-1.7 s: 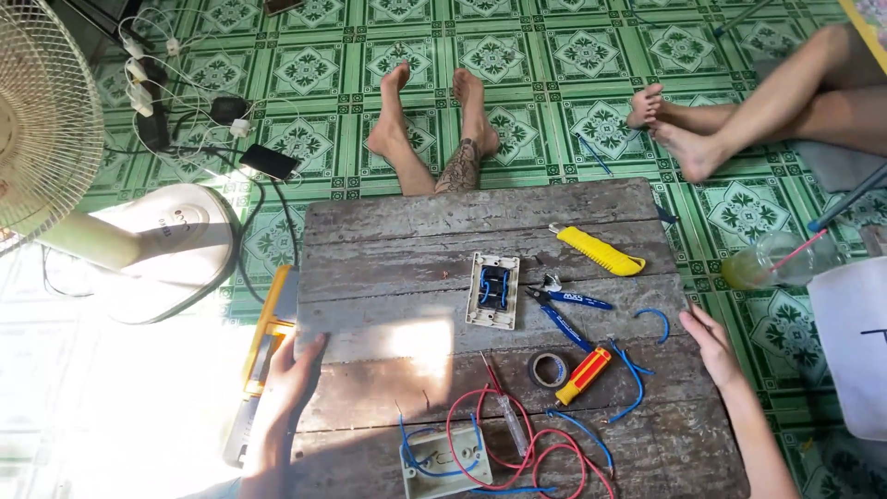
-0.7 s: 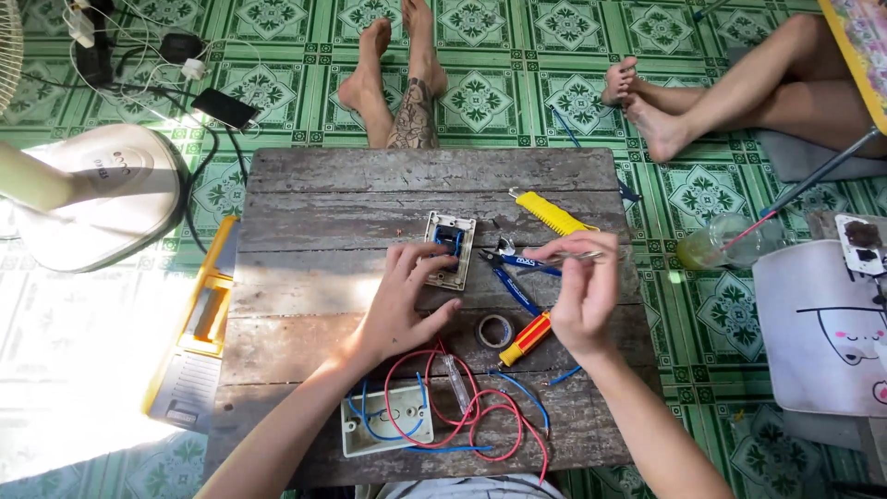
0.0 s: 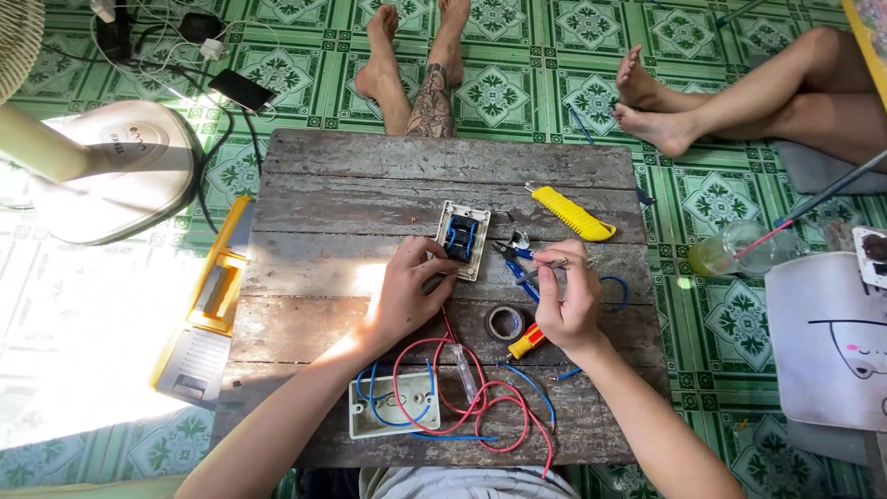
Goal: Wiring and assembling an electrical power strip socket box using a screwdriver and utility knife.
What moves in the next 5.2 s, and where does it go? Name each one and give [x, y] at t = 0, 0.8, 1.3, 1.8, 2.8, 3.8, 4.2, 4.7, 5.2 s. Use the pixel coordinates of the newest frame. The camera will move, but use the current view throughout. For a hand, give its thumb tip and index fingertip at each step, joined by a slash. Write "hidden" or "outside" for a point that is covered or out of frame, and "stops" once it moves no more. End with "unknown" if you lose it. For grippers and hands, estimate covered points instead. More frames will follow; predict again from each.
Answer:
white socket faceplate with black terminals: [462, 240] [461, 241] [460, 251] [461, 251] [462, 250] [462, 250] [462, 251] [460, 259] [474, 282]
metal screwdriver shaft: [557, 265] [535, 255] [542, 253] [541, 254] [541, 255] [541, 256] [541, 258] [547, 263] [561, 262]
left hand: [456, 274]/[459, 268] [460, 279]/[458, 270] [471, 293]/[446, 278] [469, 293]/[447, 269] [468, 295]/[447, 263] [466, 295]/[445, 265] [467, 296]/[444, 266] [466, 304]/[446, 257] [435, 305]/[467, 254]
right hand: [545, 265]/[534, 258] [528, 260]/[512, 270] [531, 259]/[517, 268] [531, 261]/[516, 271] [530, 261]/[516, 273] [528, 261]/[515, 275] [528, 263]/[514, 274] [531, 266]/[520, 275] [542, 266]/[525, 269]

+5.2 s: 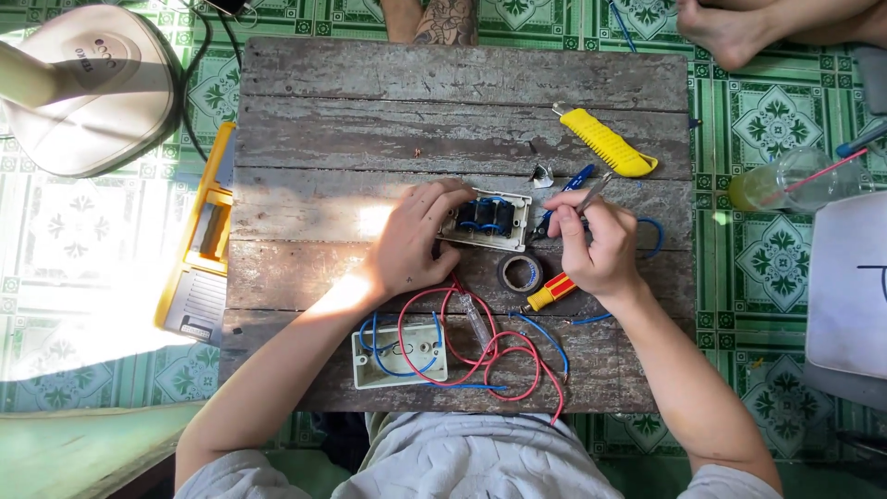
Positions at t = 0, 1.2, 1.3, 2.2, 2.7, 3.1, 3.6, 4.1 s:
white socket faceplate with black terminals: [486, 218] [491, 233] [489, 233] [404, 178] [426, 284] [464, 317] [471, 247] [398, 200]
metal screwdriver shaft: [589, 198] [625, 254] [620, 261] [660, 161] [567, 260] [608, 233] [654, 170] [566, 216]
left hand: [442, 248]/[478, 190] [491, 258]/[483, 218] [491, 256]/[480, 217] [406, 193]/[396, 144] [424, 306]/[421, 255] [467, 338]/[462, 288] [477, 263]/[470, 216] [408, 224]/[388, 175]
right hand: [566, 203]/[545, 206] [634, 253]/[601, 245] [628, 260]/[596, 255] [667, 172]/[627, 174] [563, 252]/[586, 254] [606, 230]/[617, 230] [651, 172]/[653, 192] [571, 217]/[571, 215]

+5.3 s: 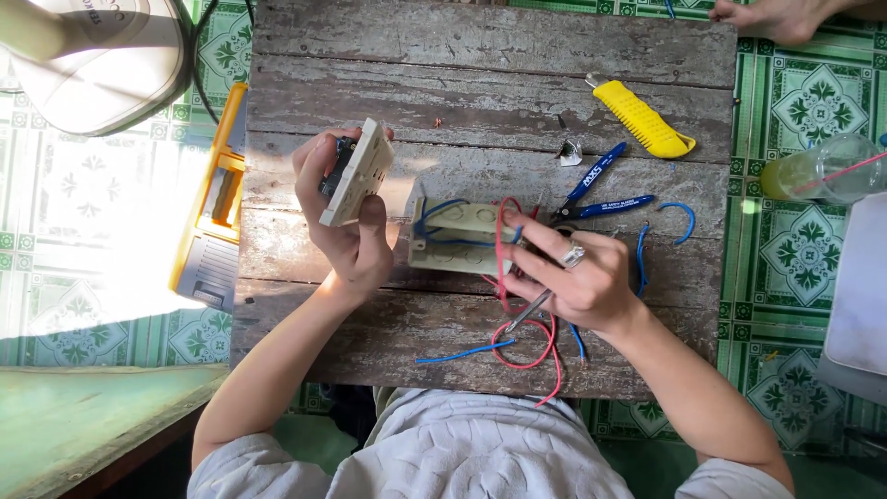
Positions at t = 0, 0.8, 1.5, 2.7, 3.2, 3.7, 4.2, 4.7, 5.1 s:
white socket faceplate with black terminals: [355, 172] [414, 194] [533, 343] [464, 261] [485, 253] [464, 228] [464, 226] [483, 229] [487, 234]
metal screwdriver shaft: [529, 309] [587, 218] [647, 196] [587, 223] [590, 224] [531, 288] [528, 290] [559, 300] [578, 293]
white socket box with blue wire: [464, 237] [505, 163] stops
looped red wire: [518, 298] [508, 258] stops
left hand: [366, 196]/[325, 139] [423, 219]/[394, 156] [527, 349]/[550, 333] [481, 265]/[450, 234] [494, 257]/[477, 232] [475, 238]/[455, 205] [478, 235]/[467, 204] [488, 244]/[486, 210] [491, 251]/[488, 215]
right hand: [503, 275]/[507, 251] [567, 196]/[580, 185] [631, 180]/[636, 185] [583, 243]/[590, 238] [585, 239]/[596, 236] [547, 287]/[545, 281] [540, 285]/[542, 281] [557, 298]/[539, 312] [568, 287]/[565, 290]

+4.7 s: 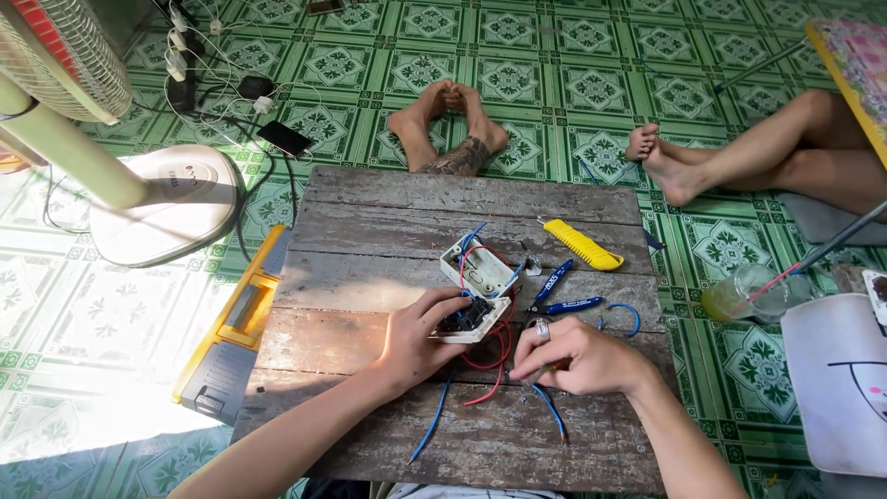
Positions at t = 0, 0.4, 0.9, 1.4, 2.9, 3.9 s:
white socket faceplate with black terminals: [470, 317] [473, 320] [490, 329] [489, 329] stops
metal screwdriver shaft: [534, 373] [546, 362] [563, 347] [542, 346] [530, 336] [525, 340]
left hand: [474, 332]/[471, 301] [477, 335]/[473, 303] [490, 345]/[490, 310] [489, 343]/[498, 307] stops
right hand: [532, 374]/[518, 382] [538, 357]/[535, 358] [524, 342]/[527, 342] [520, 342]/[516, 344] [511, 325]/[500, 323] [507, 330]/[497, 329]

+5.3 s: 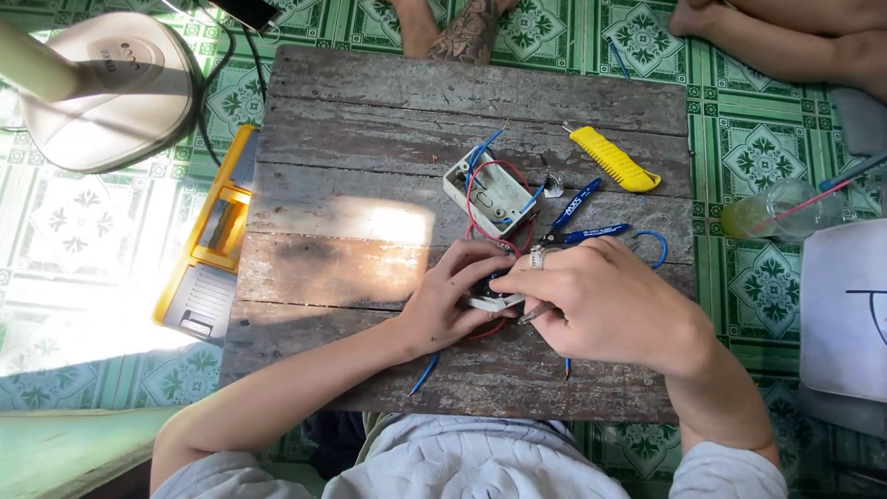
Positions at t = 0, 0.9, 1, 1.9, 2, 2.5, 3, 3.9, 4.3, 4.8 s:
white socket faceplate with black terminals: [492, 291] [482, 290] [471, 289] [438, 303] [435, 301] [427, 297] [426, 300] stops
metal screwdriver shaft: [535, 313] [569, 229] [570, 227] [488, 254] [485, 254] [481, 251] [473, 266] [470, 274] [473, 272] [477, 270]
left hand: [509, 305]/[512, 256] [462, 299]/[502, 275] [450, 264]/[499, 280] [458, 242]/[466, 319] [452, 241]/[461, 315] [448, 237]/[454, 310] [452, 239]/[452, 315] [456, 242]/[454, 315] stops
right hand: [544, 285]/[512, 296] [588, 246]/[546, 235] [583, 240]/[549, 233] [499, 244]/[482, 233] [497, 247]/[479, 235] [495, 241]/[482, 229] [486, 259]/[470, 244] [475, 272]/[465, 258] [470, 267]/[460, 260] [471, 272]/[472, 260]

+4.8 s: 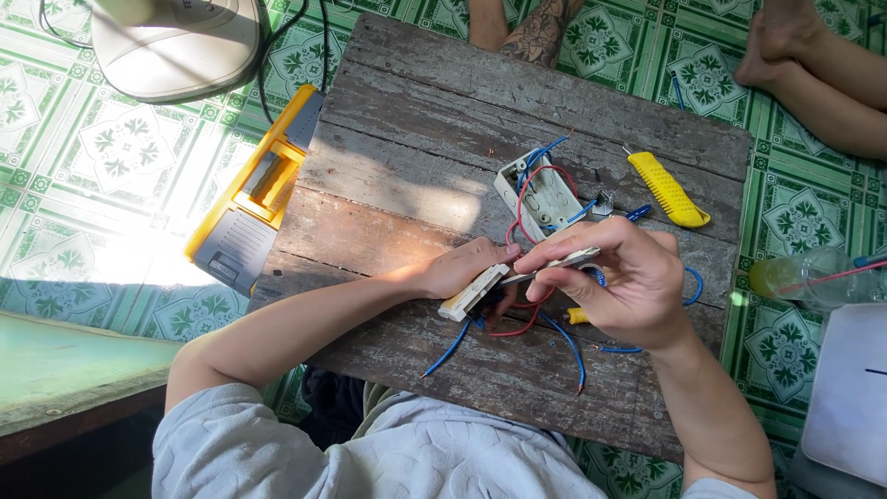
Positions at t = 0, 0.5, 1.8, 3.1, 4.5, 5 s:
metal screwdriver shaft: [552, 266] [538, 267] [543, 294] [551, 280] [542, 274] [550, 273]
left hand: [516, 244]/[493, 311] [521, 244]/[503, 301] [525, 253]/[498, 319] [521, 249]/[512, 307] [513, 260]/[514, 299] [515, 248]/[509, 306]
right hand: [545, 267]/[548, 256] [527, 275]/[520, 263] [518, 300]/[521, 292] [526, 303]/[532, 275] [511, 302]/[525, 278] [523, 295]/[523, 278]

